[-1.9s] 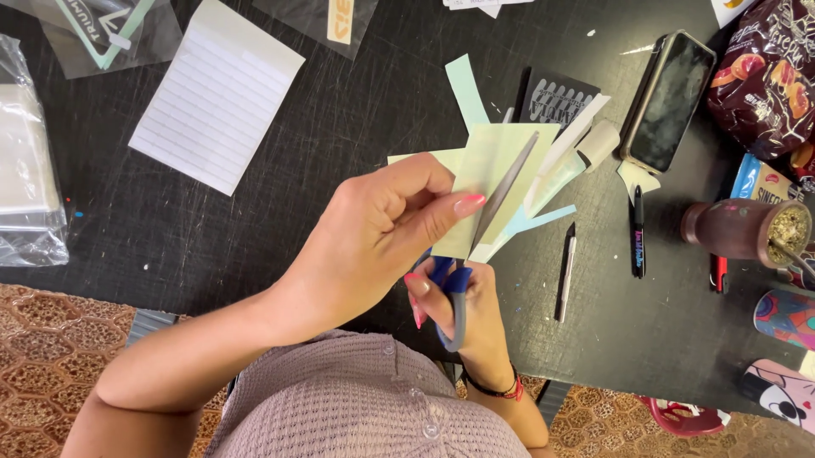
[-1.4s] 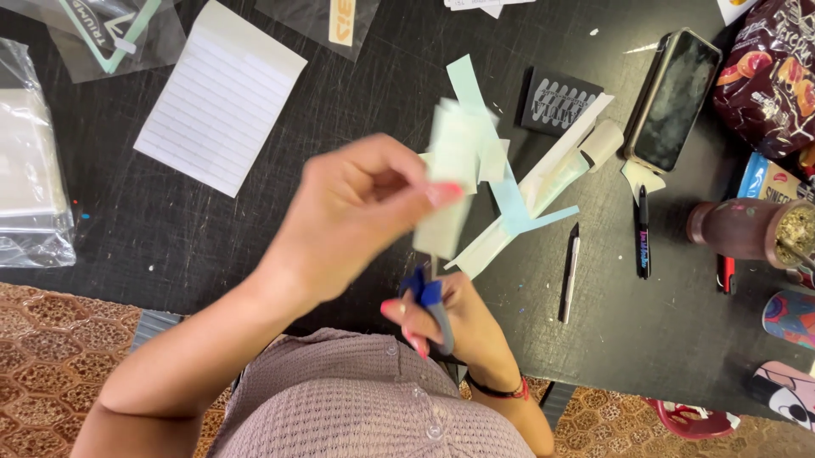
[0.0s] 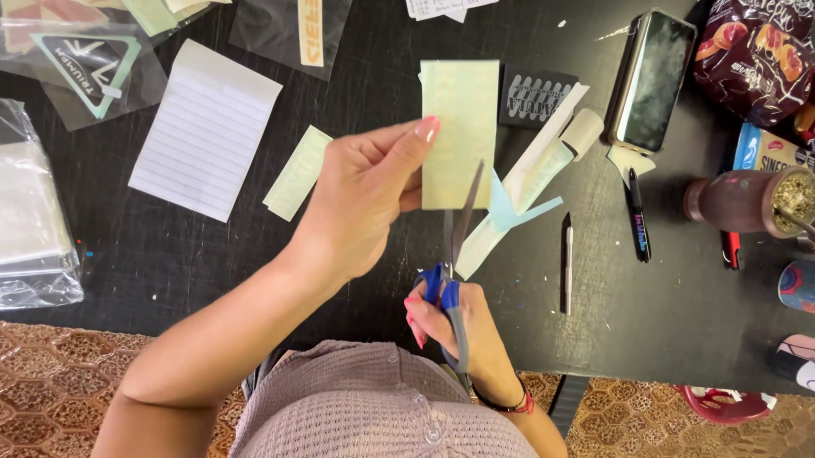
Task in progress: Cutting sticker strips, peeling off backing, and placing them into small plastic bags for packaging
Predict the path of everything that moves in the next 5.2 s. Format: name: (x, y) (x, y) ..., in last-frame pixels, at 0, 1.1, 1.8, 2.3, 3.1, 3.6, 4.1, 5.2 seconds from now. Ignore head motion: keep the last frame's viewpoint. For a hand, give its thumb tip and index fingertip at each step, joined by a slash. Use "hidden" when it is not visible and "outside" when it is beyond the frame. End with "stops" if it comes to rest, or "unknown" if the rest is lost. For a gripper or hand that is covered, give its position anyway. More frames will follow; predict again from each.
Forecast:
blue-handled scissors: (448, 270) (459, 262) (454, 261) (517, 299) (621, 267) stops
pale green sticker strips: (458, 134) (490, 179) (476, 185) (354, 127) (342, 166) (393, 226) (409, 262) (407, 252)
left hand: (431, 127)/(464, 142) (458, 179)/(410, 237) (447, 185)/(475, 207) (337, 132)/(341, 105) (325, 169)/(332, 180) (367, 228)/(377, 219) (422, 250)/(433, 246) (420, 246)/(429, 253)
right hand: (406, 300)/(418, 329) (405, 286)/(425, 329) (402, 273)/(430, 323) (481, 312)/(483, 320) (641, 274)/(646, 262) (442, 231)/(451, 220) (447, 245)/(446, 229) (600, 241)/(610, 218)

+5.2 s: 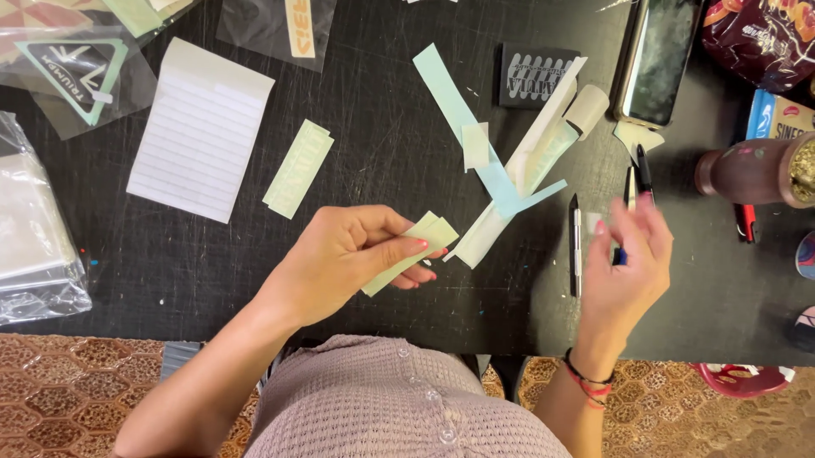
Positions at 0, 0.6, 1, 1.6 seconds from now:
pale green sticker strips: (410, 252) (406, 213) (425, 225) (423, 235)
small scrap of tape: (595, 223) (571, 209) stops
left hand: (423, 245)/(432, 251) (404, 204)/(419, 197) (413, 228)/(438, 222) (414, 234)/(429, 240)
right hand: (606, 226)/(616, 203) (444, 223)/(454, 201) (431, 228)/(434, 205) (440, 230)/(429, 229)

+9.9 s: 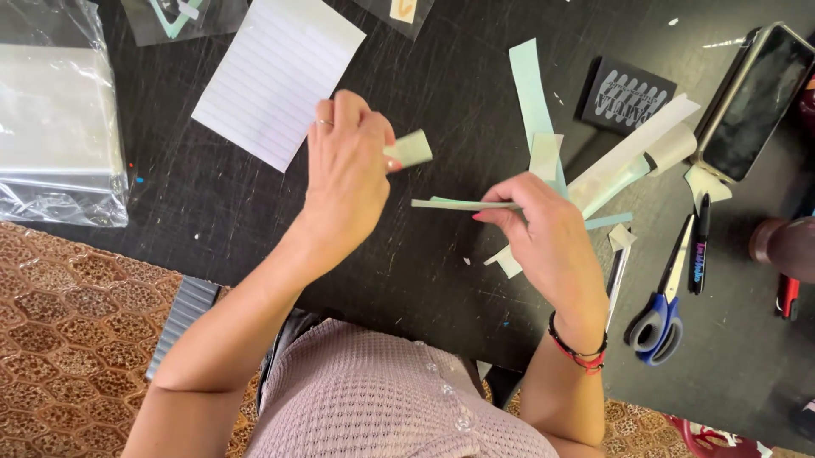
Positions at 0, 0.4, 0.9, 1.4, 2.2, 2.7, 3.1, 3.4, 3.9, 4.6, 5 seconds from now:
pale green sticker strips: (402, 153) (421, 169) (389, 175) (391, 235) (446, 172) (392, 231) (429, 179) stops
pale green sticker strips: (465, 205) (434, 191) (466, 168) (405, 233) (475, 174) (411, 220) (450, 170) stops
pack of small plastic bags: (57, 117) (57, 117) (57, 117) (57, 117) (57, 117) (57, 117) (72, 124) (228, 222) (390, 279) (380, 292) (372, 302)
left hand: (383, 161)/(382, 148) (412, 174)/(419, 145) (392, 200)/(370, 141) (383, 308)/(360, 240) (293, 334)/(316, 313) (227, 177)/(231, 188) (31, 73)/outside (154, 161)/(177, 172) (431, 248)/(420, 239) (367, 309)/(338, 276) (369, 330)/(370, 276)
right hand: (482, 210)/(488, 212) (442, 190)/(450, 193) (476, 176)/(500, 155) (426, 233)/(432, 238) (477, 202)/(470, 211) (425, 248)/(423, 225) (458, 189)/(468, 156) (425, 182)/(406, 168) (452, 268)/(462, 272) (393, 287)/(413, 253) (398, 308)/(393, 296)

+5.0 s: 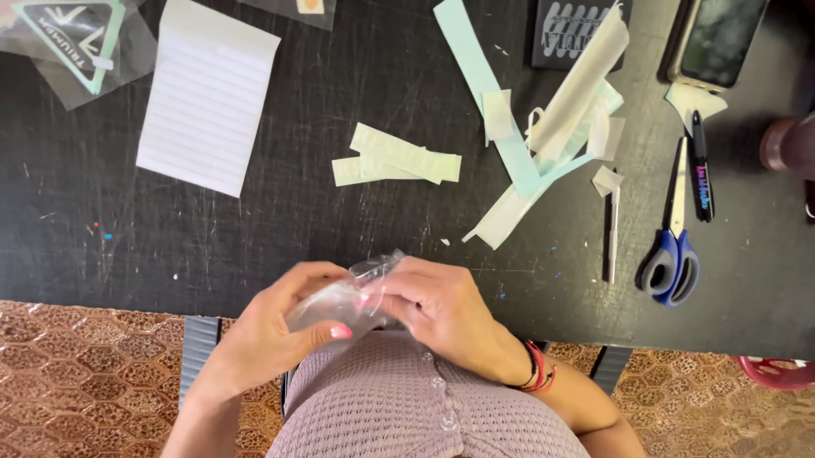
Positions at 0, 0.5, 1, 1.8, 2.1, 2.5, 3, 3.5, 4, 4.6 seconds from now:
pale green sticker strips: (388, 168) (388, 168) (388, 168) (388, 168) (388, 168) (388, 168) (388, 168) (373, 175) (448, 214) (438, 228)
pale green sticker strips: (401, 153) (401, 153) (401, 153) (401, 153) (401, 153) (401, 153) (401, 153) (387, 171) (454, 206) (437, 229)
pack of small plastic bags: (341, 303) (344, 313) (340, 304) (338, 305) (332, 308) (68, 212) (31, 179) stops
small clear plastic bag: hidden hidden hidden hidden (397, 308) (448, 237) (424, 282) (322, 257) (336, 175) (386, 272)
left hand: (349, 330)/(348, 275) (355, 348)/(358, 290) (352, 329)/(350, 269) (335, 334)/(349, 279) (316, 326)/(323, 305) (10, 240)/(17, 213) (414, 265)/(430, 265) (283, 210)/(306, 207) (224, 173)/(225, 171) (406, 199)/(422, 191)
right hand: (374, 302)/(363, 292) (363, 311)/(363, 291) (369, 291)/(352, 273) (378, 289)/(353, 281) (417, 272)/(394, 271) (497, 204)/(495, 203) (427, 232)/(425, 241) (403, 176)/(405, 165) (447, 222)/(432, 200) (438, 230)/(437, 230)

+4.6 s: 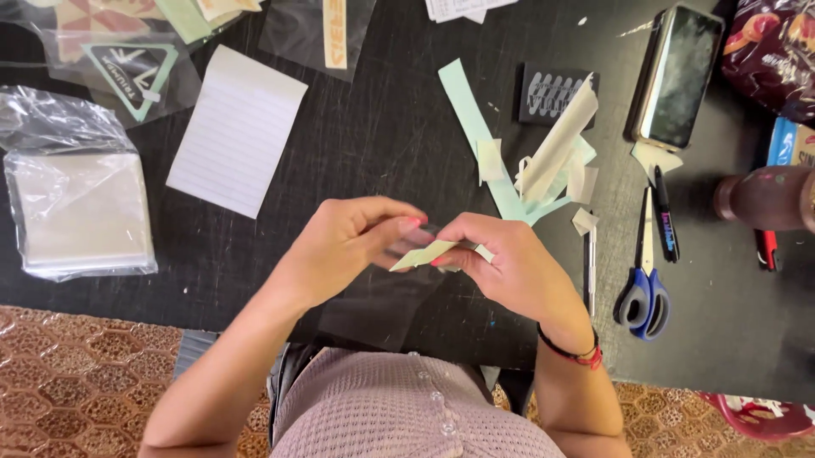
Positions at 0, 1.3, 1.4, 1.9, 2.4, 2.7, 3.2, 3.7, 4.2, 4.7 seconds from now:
pale green sticker strips: (436, 253) (552, 205) (551, 203) (553, 197) (470, 238) (468, 254) (464, 258) (589, 197) (531, 190) (492, 196)
pale green sticker strips: (436, 253) (558, 205) (556, 203) (558, 197) (472, 238) (472, 254) (464, 258) (589, 197) (531, 190) (494, 196)
small clear plastic bag: (388, 290) (439, 242) (436, 237) (434, 244) (418, 309) (421, 303) (417, 295) (401, 289) (437, 253) (441, 250)
left hand: (410, 225)/(423, 220) (374, 227)/(375, 241) (374, 226)/(368, 251) (363, 241)/(365, 249) (428, 321)/(430, 202) (437, 226)/(455, 224) (443, 238)/(430, 252) (444, 240)/(432, 238) (462, 269)/(439, 265) (453, 269)/(451, 273)
right hand: (436, 254)/(435, 254) (544, 203)/(547, 196) (539, 203)/(544, 193) (541, 197)/(546, 187) (465, 242)/(463, 237) (469, 258)/(465, 258) (467, 255)/(458, 253) (566, 197)/(561, 200) (523, 191)/(507, 194) (472, 220)/(483, 217)

